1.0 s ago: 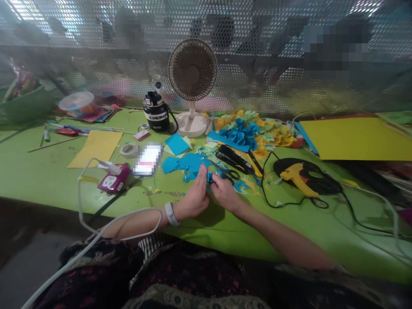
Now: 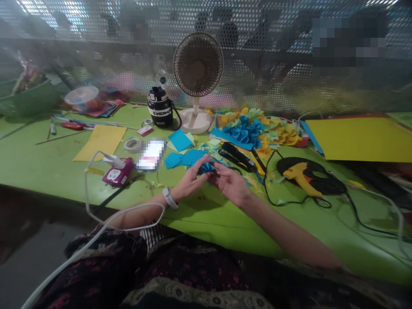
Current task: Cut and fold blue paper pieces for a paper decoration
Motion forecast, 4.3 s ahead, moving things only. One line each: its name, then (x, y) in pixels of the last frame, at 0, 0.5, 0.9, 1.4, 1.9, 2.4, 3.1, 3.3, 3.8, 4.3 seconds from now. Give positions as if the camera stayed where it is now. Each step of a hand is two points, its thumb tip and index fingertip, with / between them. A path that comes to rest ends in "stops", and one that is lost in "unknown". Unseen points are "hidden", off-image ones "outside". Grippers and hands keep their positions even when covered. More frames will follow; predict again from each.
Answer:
black-handled scissors: (231, 171) (231, 171) (231, 171) (231, 171) (231, 171) (231, 171) (231, 171) (231, 171) (231, 171) (224, 166)
left hand: (210, 173)/(212, 154) (212, 169)/(212, 155) (207, 169)/(211, 159) (208, 170)/(210, 163) (207, 170)/(209, 165) (209, 170)/(207, 165) (214, 175)/(210, 167) (210, 171)/(208, 169) (191, 148)/(191, 152) (191, 159)/(190, 157)
right hand: (218, 172)/(208, 164) (213, 169)/(215, 165) (214, 171)/(216, 166) (215, 171)/(214, 163) (214, 171)/(215, 164) (216, 171)/(217, 167) (216, 169)/(219, 164) (214, 170)/(217, 165) (218, 167)/(220, 161) (223, 169)/(219, 162)

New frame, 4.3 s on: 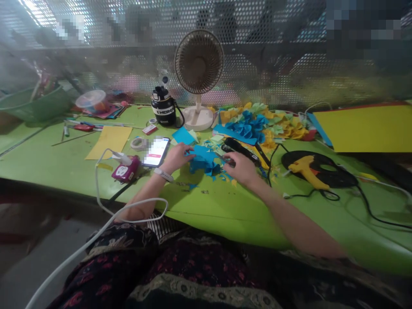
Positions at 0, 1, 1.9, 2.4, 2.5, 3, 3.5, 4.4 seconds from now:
black-handled scissors: (227, 160) (233, 165) (228, 154) (224, 153) (222, 153) (224, 157) (220, 167) (219, 166)
blue paper square: (200, 154) (199, 151) (207, 156) (213, 163) (213, 165) (200, 152) (195, 147) (196, 148)
left hand: (194, 155)/(193, 153) (196, 149)/(193, 143) (207, 156)/(196, 133) (216, 170)/(213, 155) (217, 174)/(215, 160) (208, 155)/(205, 155) (202, 150)/(198, 149) (204, 151)/(199, 149)
right hand: (226, 164)/(223, 157) (237, 174)/(240, 171) (220, 160)/(231, 152) (220, 163)/(228, 152) (219, 165)/(226, 154) (220, 163)/(224, 159) (213, 173)/(219, 169) (212, 173)/(219, 169)

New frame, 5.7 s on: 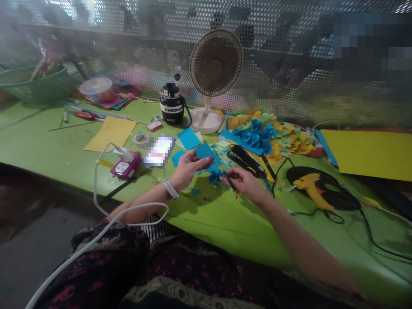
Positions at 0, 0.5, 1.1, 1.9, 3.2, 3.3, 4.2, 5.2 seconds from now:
black-handled scissors: (227, 176) (226, 176) (226, 175) (227, 176) (226, 176) (226, 176) (226, 176) (239, 169)
blue paper square: (205, 154) (204, 153) (204, 154) (206, 155) (209, 160) (209, 160) (211, 160) (205, 159)
left hand: (213, 158)/(207, 155) (212, 158)/(206, 156) (213, 158)/(208, 156) (214, 160)/(209, 158) (210, 153)/(209, 147) (210, 153)/(209, 146) (208, 154)/(210, 148) (198, 156)/(201, 152)
right hand: (218, 182)/(225, 179) (218, 181)/(225, 179) (219, 181)/(226, 179) (218, 180)/(226, 180) (218, 179)/(225, 183) (218, 179)/(225, 183) (218, 179)/(225, 183) (238, 175)/(243, 177)

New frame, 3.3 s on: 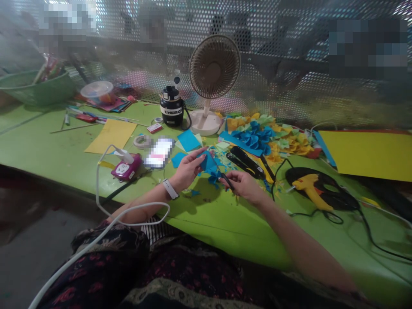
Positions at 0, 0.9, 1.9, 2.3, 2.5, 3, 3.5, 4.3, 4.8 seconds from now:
black-handled scissors: (225, 177) (224, 177) (236, 169) (235, 170) (234, 170) (235, 175) stops
thin blue paper strip: hidden hidden hidden hidden hidden (227, 165) (230, 167) (222, 176) (221, 176)
left hand: (209, 155)/(208, 148) (208, 156)/(209, 149) (197, 158)/(200, 154) (207, 173)/(210, 171) (209, 172)/(209, 170) (215, 171)/(215, 169) (219, 188)/(223, 189) (219, 183)/(221, 184) (219, 175)/(222, 180)
right hand: (217, 180)/(225, 184) (217, 180)/(224, 184) (237, 176)/(242, 178) (234, 176)/(240, 175) (233, 176)/(240, 174) (238, 174)/(239, 173) (227, 174)/(224, 175) (226, 182)/(219, 180) (225, 186)/(217, 183)

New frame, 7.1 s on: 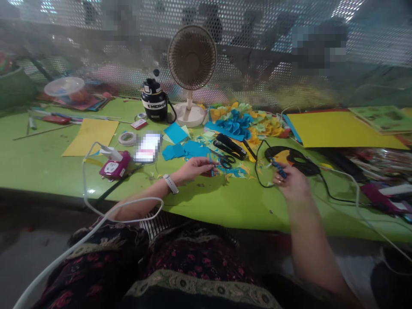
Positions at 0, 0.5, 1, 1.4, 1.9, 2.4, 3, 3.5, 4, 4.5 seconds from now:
thin blue paper strip: (212, 164) (212, 166) (212, 163) (215, 168) (215, 165) (212, 153) (213, 153) (213, 151) (218, 147) (210, 156)
dark blue pen: (279, 168) (229, 156) (223, 155) (230, 150) (236, 148) (218, 154) (217, 156) (216, 157) (216, 158) (217, 162)
left hand: (215, 167)/(218, 165) (215, 168)/(218, 166) (216, 172)/(218, 170) (216, 169)/(217, 169) (215, 161)/(214, 165) (208, 153)/(209, 153) (211, 159)/(212, 155) (211, 157)/(211, 157) (211, 158)/(212, 156) (209, 155)/(209, 156)
right hand: (278, 162)/(275, 166) (222, 157)/(225, 161) (214, 152)/(217, 159) (219, 146)/(228, 151) (225, 142)/(232, 148) (215, 156)/(216, 163) (214, 157)/(213, 164) (213, 158)/(214, 168) (213, 160)/(207, 165) (209, 163)/(206, 160)

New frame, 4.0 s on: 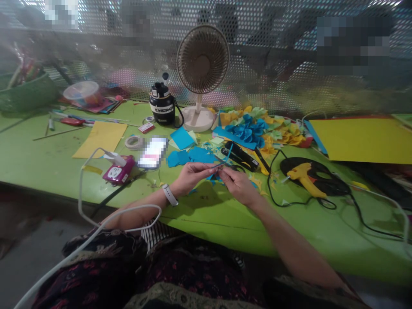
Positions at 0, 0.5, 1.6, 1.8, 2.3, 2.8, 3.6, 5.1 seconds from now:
thin blue paper strip: (225, 158) (215, 167) (213, 168) (217, 166) (214, 169) (214, 170) (214, 170) (214, 167)
left hand: (216, 170)/(218, 168) (214, 167)/(214, 168) (211, 163)/(208, 168) (213, 167)/(211, 165) (212, 166)/(209, 168) (213, 166)/(209, 167) (213, 167)/(208, 168) (211, 164)/(207, 163)

